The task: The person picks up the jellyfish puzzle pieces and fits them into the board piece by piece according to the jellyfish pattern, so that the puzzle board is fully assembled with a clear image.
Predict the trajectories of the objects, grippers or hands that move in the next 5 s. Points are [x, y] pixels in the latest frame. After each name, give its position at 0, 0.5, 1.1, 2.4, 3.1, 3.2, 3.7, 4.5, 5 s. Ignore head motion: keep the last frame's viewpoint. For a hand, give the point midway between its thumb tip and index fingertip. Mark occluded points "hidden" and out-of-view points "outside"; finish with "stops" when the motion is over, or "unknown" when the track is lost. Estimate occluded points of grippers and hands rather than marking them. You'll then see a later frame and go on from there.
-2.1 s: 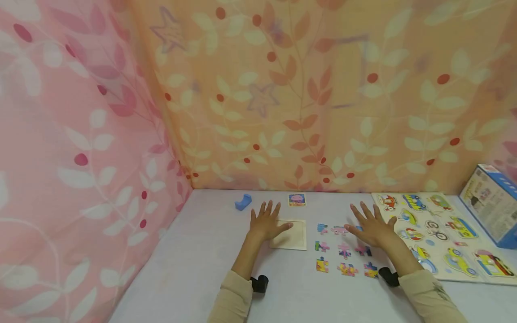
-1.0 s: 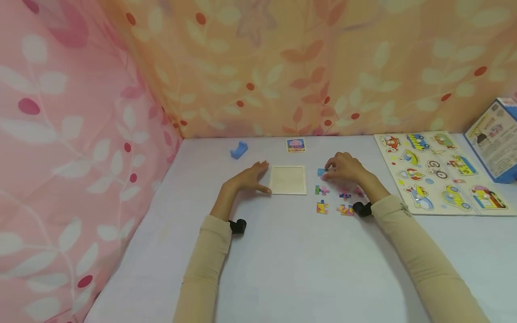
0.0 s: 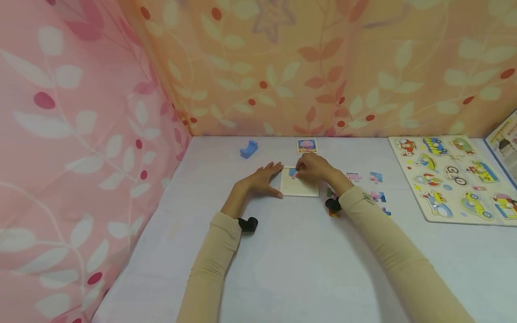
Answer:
pink jellyfish-head edge puzzle piece: [354, 177] [354, 177] hidden [353, 176] [304, 170] [301, 171] [297, 172] [301, 172] [301, 172]
right hand: [297, 173] [291, 174] [322, 166] [357, 177] [310, 172] [305, 172] [298, 173] [337, 163] [381, 178]

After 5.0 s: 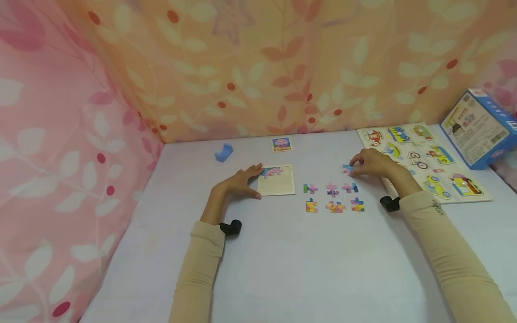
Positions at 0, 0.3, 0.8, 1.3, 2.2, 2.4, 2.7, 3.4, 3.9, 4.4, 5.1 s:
blue and pink corner puzzle piece: [348, 170] [348, 169] [305, 169] [285, 170] stops
green and pink edge puzzle piece: [310, 188] [310, 188] [310, 188] [310, 188] [310, 188] [310, 188] [310, 188] [282, 183] [266, 179] stops
right hand: [350, 170] [350, 170] [309, 169] [288, 171] [283, 172] [284, 171] [304, 179] [288, 182] [268, 179] stops

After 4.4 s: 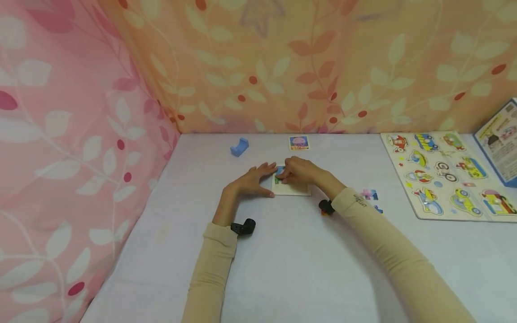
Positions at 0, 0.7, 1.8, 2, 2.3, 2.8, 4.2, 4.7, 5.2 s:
pink jellyfish-face center puzzle piece: [351, 196] [351, 196] [351, 196] [351, 196] [351, 196] [351, 196] [291, 176] stops
right hand: [280, 181] [282, 182] [279, 180] [279, 179] [283, 179] [343, 186] [299, 177] [291, 179] [290, 179]

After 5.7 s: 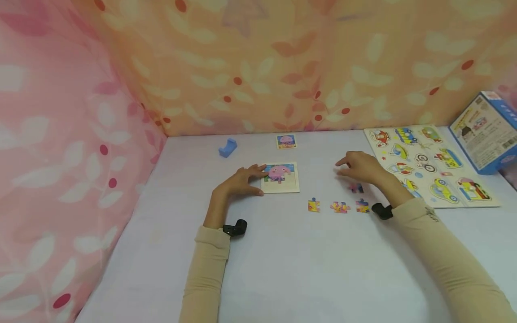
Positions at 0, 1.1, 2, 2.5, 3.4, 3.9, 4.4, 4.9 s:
pink and dark blue edge puzzle piece: [355, 188] [322, 176] [289, 177] stops
yellow corner puzzle piece: [313, 205] [313, 205] [313, 205] [313, 205] [312, 203] [305, 201] [270, 185] [269, 187]
right hand: [335, 170] [328, 176] [287, 177] [295, 177] [314, 202] [306, 200] [273, 184] [269, 187]

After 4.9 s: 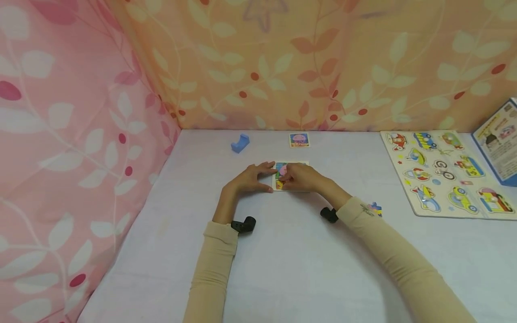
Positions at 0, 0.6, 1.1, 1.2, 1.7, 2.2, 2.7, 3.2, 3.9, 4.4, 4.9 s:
orange and pink edge puzzle piece: [352, 209] [352, 209] [352, 209] [352, 209] [352, 209] [352, 209] [351, 208] [317, 189] [290, 183] stops
right hand: [280, 185] [280, 184] [287, 181] [283, 182] [289, 180] [348, 194] [356, 208] [322, 190] [291, 184] stops

